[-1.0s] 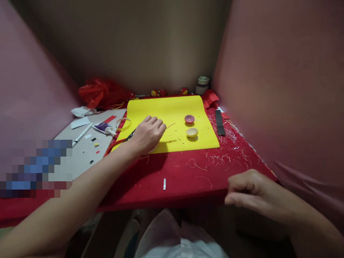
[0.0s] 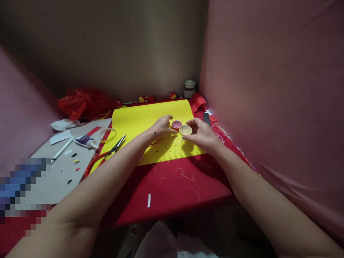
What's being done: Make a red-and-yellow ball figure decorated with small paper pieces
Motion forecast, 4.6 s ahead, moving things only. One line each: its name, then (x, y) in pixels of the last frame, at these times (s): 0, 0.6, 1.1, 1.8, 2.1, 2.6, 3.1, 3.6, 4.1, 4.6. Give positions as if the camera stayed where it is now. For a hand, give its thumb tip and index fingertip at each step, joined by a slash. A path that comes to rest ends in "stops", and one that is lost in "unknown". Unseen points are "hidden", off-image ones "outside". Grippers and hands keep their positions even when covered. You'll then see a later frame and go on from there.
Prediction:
red coiled paper dome: (176, 125) (166, 135) (143, 139) (144, 139) (144, 140) (144, 141) (147, 142) (148, 141) (148, 142) (158, 131)
yellow coiled paper dome: (185, 130) (182, 132) (158, 134) (157, 137) (158, 137) (159, 138) (158, 139) (159, 139) (159, 140) (169, 128)
left hand: (176, 132)/(173, 120) (169, 142)/(168, 134) (156, 145)/(153, 137) (157, 144)/(156, 139) (157, 145)/(157, 140) (159, 146)/(158, 141) (160, 147)/(158, 144) (160, 143)/(159, 143) (160, 144)/(158, 141) (142, 131)/(141, 130)
right hand: (181, 137)/(185, 126) (177, 139)/(178, 126) (157, 145)/(157, 129) (154, 148)/(156, 132) (157, 148)/(156, 132) (158, 148)/(155, 133) (153, 150)/(156, 136) (153, 150)/(157, 137) (153, 152)/(156, 138) (164, 133)/(167, 124)

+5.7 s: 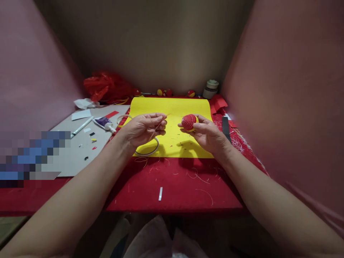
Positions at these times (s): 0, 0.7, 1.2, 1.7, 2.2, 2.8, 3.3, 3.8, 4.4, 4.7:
red paper strip: (157, 126) (173, 141) (176, 131) (168, 127) (170, 134) (170, 126) (175, 130) (174, 135) (176, 133) (175, 132)
red coiled paper dome: (188, 122) (185, 122) (186, 120) (188, 120) (182, 125) (174, 142) stops
yellow coiled paper dome: (195, 124) (193, 124) (190, 127) (191, 127) (186, 131) (181, 138) stops
left hand: (165, 120)/(166, 119) (179, 132)/(180, 132) (181, 140)/(180, 136) (173, 129)/(175, 129) (175, 128)/(178, 129) (173, 124)/(172, 123) (176, 126)/(175, 125) (172, 124)/(174, 124) (175, 126)/(176, 127) (175, 125)/(176, 128)
right hand: (192, 125)/(191, 118) (190, 126)/(190, 118) (190, 123)/(191, 118) (191, 123)/(192, 119) (185, 128)/(185, 122) (177, 146)/(177, 131) (177, 144)/(176, 128) stops

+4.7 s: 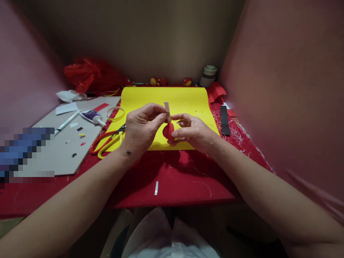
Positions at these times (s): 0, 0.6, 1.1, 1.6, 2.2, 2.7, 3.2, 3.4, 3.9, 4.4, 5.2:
red paper strip: (169, 122) (170, 123) (171, 125) (171, 126) (172, 127) (173, 128) (175, 127) (175, 130) (172, 128) (173, 125) (172, 123)
red coiled paper dome: (168, 131) (168, 130) (168, 128) (168, 129) (169, 130) (170, 130) (171, 126) (171, 124) (170, 124) (170, 122) (168, 120)
left hand: (169, 115)/(169, 118) (170, 115)/(170, 116) (171, 118)/(172, 117) (173, 121)/(174, 118) (172, 122)/(174, 119) (173, 123)/(175, 120) (174, 123)/(174, 114) (172, 121)/(171, 109) (174, 122)/(165, 106) (174, 122)/(166, 106) (175, 122)/(166, 100)
right hand: (170, 135)/(171, 119) (170, 135)/(173, 118) (170, 133)/(174, 119) (170, 134)/(175, 119) (172, 134)/(176, 120) (172, 134)/(177, 122) (173, 131)/(178, 117) (173, 130)/(178, 112) stops

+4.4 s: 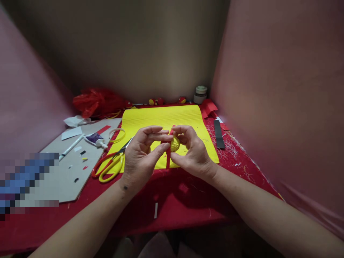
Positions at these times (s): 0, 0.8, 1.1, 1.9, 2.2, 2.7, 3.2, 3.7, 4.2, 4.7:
red paper strip: (169, 147) (168, 145) (169, 146) (175, 143) (171, 131) (175, 141) (173, 140) (176, 137) (180, 135) (179, 137)
red coiled paper dome: (166, 144) (164, 143) (165, 144) (169, 138) (178, 131) (175, 134) (171, 134) (173, 133) (177, 131) (178, 131)
yellow coiled paper dome: (175, 144) (174, 144) (175, 145) (179, 137) (181, 139) (179, 142) (176, 142) (177, 141) (180, 138) (180, 138)
left hand: (170, 145)/(162, 132) (170, 145)/(161, 126) (171, 144)/(162, 128) (163, 137)/(156, 122) (164, 137)/(158, 122) (176, 142)/(171, 130) (175, 142)/(173, 132) (171, 137)/(169, 129) (171, 138)/(169, 135) (170, 141)/(169, 137)
right hand: (171, 152)/(174, 132) (170, 153)/(172, 134) (171, 152)/(172, 133) (170, 147)/(175, 130) (184, 133)/(180, 128) (179, 134)/(176, 131) (176, 138)/(172, 133) (177, 134)/(176, 131) (185, 131)/(181, 128) (184, 131)/(181, 129)

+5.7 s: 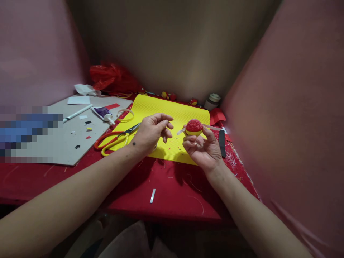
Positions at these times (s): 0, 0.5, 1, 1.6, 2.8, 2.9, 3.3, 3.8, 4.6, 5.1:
red paper strip: (195, 130) (192, 132) (193, 133) (194, 133) (197, 133) (196, 133) (195, 133) (193, 135) (189, 139) (188, 138)
red coiled paper dome: (193, 126) (191, 127) (192, 127) (192, 128) (190, 131) (190, 131) (188, 133) (187, 133) (185, 135) (184, 135)
yellow coiled paper dome: (193, 133) (191, 135) (193, 135) (194, 136) (193, 138) (193, 138) (192, 139) (191, 140) stops
left hand: (172, 125)/(173, 122) (186, 134)/(178, 130) (187, 136)/(181, 125) (186, 136)/(185, 133) (186, 136)/(185, 139) (186, 136)/(188, 136) (186, 138)/(194, 129) (187, 139)/(191, 134) (184, 142)/(191, 132) (184, 142)/(191, 133)
right hand: (201, 127)/(196, 125) (199, 128)/(194, 127) (200, 129)/(194, 128) (200, 129)/(193, 127) (198, 131)/(191, 130) (198, 131)/(190, 131) (196, 132)/(189, 132) (195, 132)/(190, 131) (192, 134)/(189, 133) (191, 134)/(188, 133)

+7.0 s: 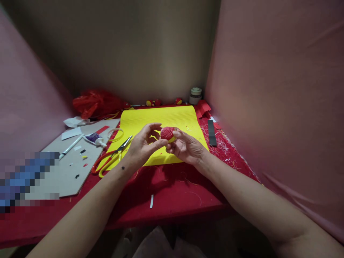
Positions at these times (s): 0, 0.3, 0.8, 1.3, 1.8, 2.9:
red paper strip: (170, 137) (170, 136) (170, 135) (171, 131) stops

